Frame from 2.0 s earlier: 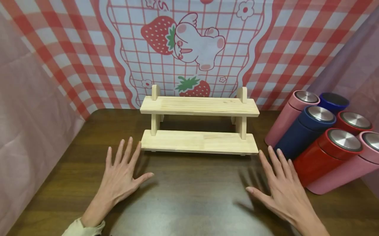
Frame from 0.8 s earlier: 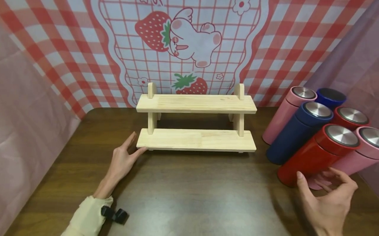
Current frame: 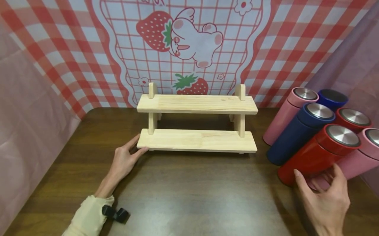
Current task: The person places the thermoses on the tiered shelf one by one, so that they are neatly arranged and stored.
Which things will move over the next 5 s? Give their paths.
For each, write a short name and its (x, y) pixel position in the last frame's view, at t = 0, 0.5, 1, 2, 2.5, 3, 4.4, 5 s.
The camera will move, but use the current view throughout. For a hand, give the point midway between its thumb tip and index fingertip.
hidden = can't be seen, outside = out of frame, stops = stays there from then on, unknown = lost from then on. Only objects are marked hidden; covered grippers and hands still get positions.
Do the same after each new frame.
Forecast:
red thermos with steel lid: (319, 154) (319, 154) (318, 153) (317, 154) (314, 150) (304, 146) (264, 127) (246, 119)
right hand: (314, 166) (312, 163) (311, 163) (310, 164) (305, 161) (297, 158) (260, 139) (243, 131)

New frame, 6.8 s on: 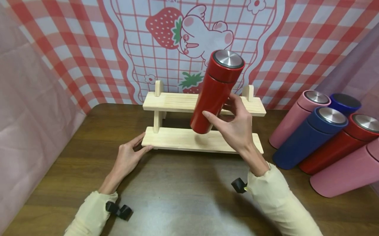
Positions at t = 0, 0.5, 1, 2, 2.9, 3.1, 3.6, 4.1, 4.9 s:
red thermos with steel lid: (216, 92) (205, 85) (197, 79) (182, 70) (172, 66) stops
right hand: (216, 103) (206, 96) (199, 91) (186, 80) (178, 73) (177, 72) (181, 73) (200, 90) (235, 117)

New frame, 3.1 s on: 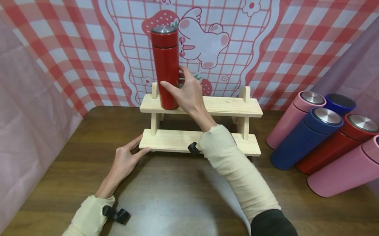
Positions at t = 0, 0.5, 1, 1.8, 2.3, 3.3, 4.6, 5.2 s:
right hand: (173, 74) (178, 75) (197, 92) (232, 119) (249, 130) (281, 151) (308, 151) (304, 146)

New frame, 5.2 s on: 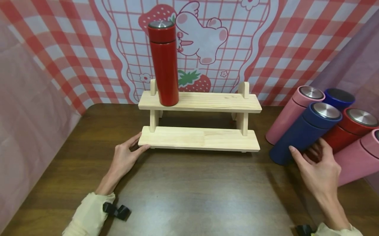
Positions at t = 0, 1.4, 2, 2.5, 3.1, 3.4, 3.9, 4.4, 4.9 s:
navy blue thermos with steel lid: (306, 132) (305, 132) (304, 133) (305, 132) (304, 126) (302, 124) (297, 118) (282, 109) (266, 99)
right hand: (303, 141) (300, 140) (300, 140) (300, 138) (300, 134) (298, 132) (292, 127) (278, 120) (263, 109)

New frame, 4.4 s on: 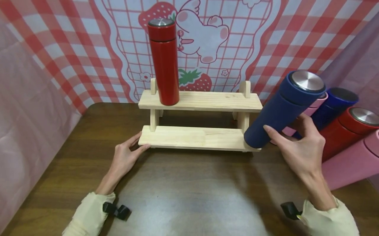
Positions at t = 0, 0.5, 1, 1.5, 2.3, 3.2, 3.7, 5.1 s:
navy blue thermos with steel lid: (284, 109) (268, 99) (258, 93) (246, 86) (233, 79) (219, 67) (215, 64) (207, 62)
right hand: (280, 120) (265, 109) (255, 104) (243, 96) (232, 89) (220, 76) (217, 72) (216, 77)

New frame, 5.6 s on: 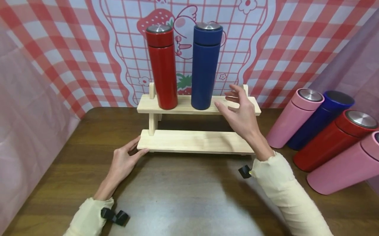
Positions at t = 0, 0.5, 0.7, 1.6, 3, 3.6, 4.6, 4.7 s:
right hand: (226, 94) (244, 107) (253, 112) (280, 128) (293, 127) (292, 124) stops

